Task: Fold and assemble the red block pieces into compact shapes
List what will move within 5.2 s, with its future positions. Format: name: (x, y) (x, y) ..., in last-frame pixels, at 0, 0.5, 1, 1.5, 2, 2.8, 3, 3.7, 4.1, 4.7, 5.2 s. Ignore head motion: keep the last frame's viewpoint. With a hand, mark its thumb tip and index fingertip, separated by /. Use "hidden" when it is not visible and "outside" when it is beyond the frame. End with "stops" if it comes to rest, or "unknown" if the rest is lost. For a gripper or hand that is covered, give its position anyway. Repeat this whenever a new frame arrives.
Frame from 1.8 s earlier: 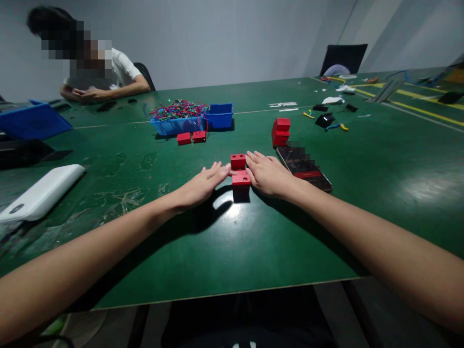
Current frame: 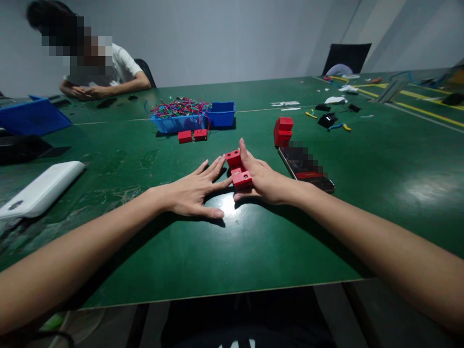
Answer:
left hand: (221, 222)/(239, 177) (223, 215)/(240, 172) (225, 217)/(241, 166) (227, 213)/(242, 174) (228, 213)/(241, 181) (229, 210)/(241, 161) (230, 207)/(239, 158) (229, 198)/(236, 157) stops
right hand: (231, 202)/(243, 138) (239, 185)/(232, 142) (239, 183)/(238, 138) (228, 184)/(242, 128) (234, 163)/(244, 136) (235, 160)/(231, 157) (235, 158)/(233, 157) (235, 155)/(235, 153) (236, 158)/(236, 156) stops

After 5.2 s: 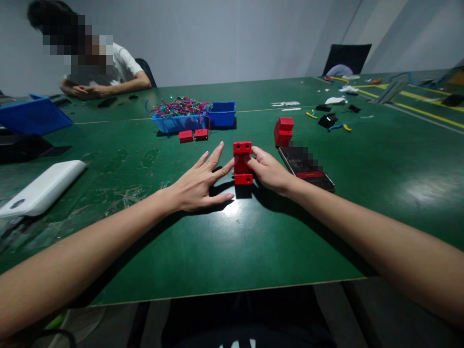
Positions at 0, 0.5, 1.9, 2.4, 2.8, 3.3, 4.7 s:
red U-shaped block: (243, 163) (243, 163) (242, 163) (242, 163) (243, 164) (240, 177) (231, 167)
left hand: (232, 198)/(240, 157) (232, 198)/(240, 157) (230, 198)/(240, 158) (230, 197)/(239, 158) (230, 198)/(241, 157) (233, 195)/(223, 146) (233, 183)/(208, 136)
right hand: (240, 157)/(237, 154) (238, 157)/(234, 154) (238, 157)/(235, 154) (238, 158)/(235, 154) (239, 155)/(232, 156) (234, 167)/(226, 169) (246, 144)/(232, 149)

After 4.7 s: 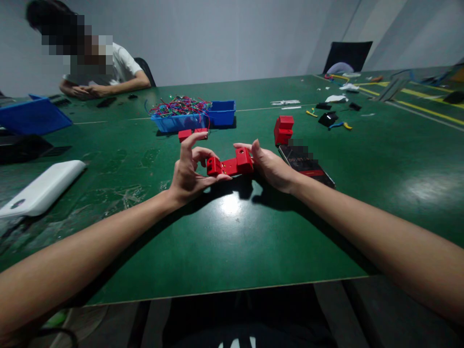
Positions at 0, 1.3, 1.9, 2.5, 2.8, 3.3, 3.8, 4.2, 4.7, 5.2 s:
red U-shaped block: (230, 165) (238, 163) (236, 162) (226, 156) (227, 151) (229, 156) (222, 162) (222, 155) (238, 162) (226, 163)
left hand: (232, 182)/(206, 134) (230, 186)/(222, 153) (229, 178)/(222, 157) (213, 155)/(221, 161) (212, 149)/(216, 155) (210, 153)/(217, 140) (209, 157)/(220, 144) (174, 130)/(230, 154) (189, 127)/(242, 157) (185, 134)/(228, 147)
right hand: (244, 142)/(230, 148) (242, 147)/(239, 155) (244, 141)/(233, 160) (241, 156)/(247, 170) (236, 164)/(254, 173) (238, 155)/(254, 169) (231, 171)/(242, 174) (235, 168)/(246, 162) (248, 167)/(243, 149) (255, 135)/(234, 153)

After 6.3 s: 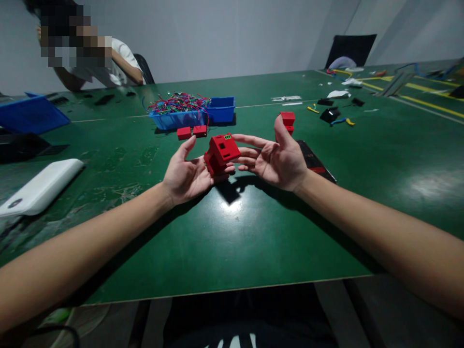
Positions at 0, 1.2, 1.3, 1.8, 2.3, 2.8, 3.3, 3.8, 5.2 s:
red U-shaped block: (221, 155) (205, 160) (203, 158) (212, 156) (220, 159) (227, 168) (224, 157) (227, 151) (235, 158)
left hand: (197, 139)/(228, 148) (187, 134)/(225, 147) (184, 134)/(221, 144) (192, 134)/(219, 140) (209, 147)/(213, 139) (231, 185)/(225, 152) (213, 142)/(214, 144) (215, 141)/(219, 151) (237, 177)/(230, 187)
right hand: (276, 113)/(230, 134) (254, 123)/(230, 155) (252, 128)/(235, 155) (248, 137)/(237, 149) (240, 139)/(234, 153) (242, 184)/(237, 161) (228, 162)/(231, 153) (232, 178)/(231, 156) (242, 143)/(235, 154)

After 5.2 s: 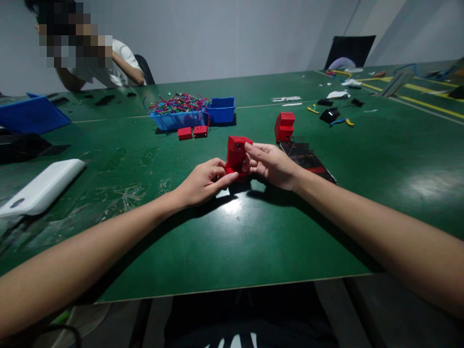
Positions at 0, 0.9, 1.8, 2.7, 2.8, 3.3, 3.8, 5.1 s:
red U-shaped block: (236, 158) (231, 167) (235, 167) (236, 167) (236, 167) (235, 167) (235, 167) (238, 172)
left hand: (238, 177)/(232, 187) (232, 163)/(229, 174) (227, 165)/(226, 177) (227, 164)/(226, 177) (227, 164)/(226, 177) (228, 164)/(225, 178) (229, 164)/(225, 178) (240, 198)/(233, 141)
right hand: (243, 144)/(237, 154) (229, 167)/(233, 173) (229, 163)/(243, 174) (232, 163)/(240, 176) (232, 163)/(239, 176) (236, 164)/(238, 175) (237, 163)/(238, 175) (234, 159)/(240, 171)

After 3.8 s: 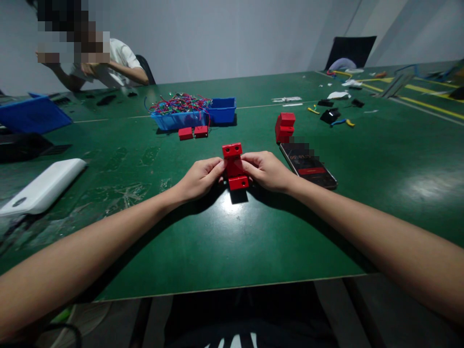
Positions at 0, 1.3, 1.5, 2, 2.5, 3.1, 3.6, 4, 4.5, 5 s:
small red rectangular block: (186, 133) (186, 133) (186, 133) (186, 133) (186, 133) (180, 136) (168, 141) (178, 146) (191, 153) (217, 175)
left hand: (229, 164)/(225, 178) (240, 198)/(234, 141) (239, 199)/(234, 141) (214, 153)/(209, 137) (190, 149)/(179, 129) (193, 149)/(175, 123) (191, 147)/(168, 137) (194, 149)/(177, 149) (215, 165)/(199, 155) (214, 177)/(223, 176)
right hand: (237, 163)/(238, 175) (234, 158)/(240, 170) (234, 161)/(237, 172) (232, 161)/(238, 161) (232, 171)/(236, 156) (229, 169)/(233, 162) (231, 169)/(233, 161) (229, 169)/(233, 162) (229, 169)/(232, 162) (230, 177)/(231, 172)

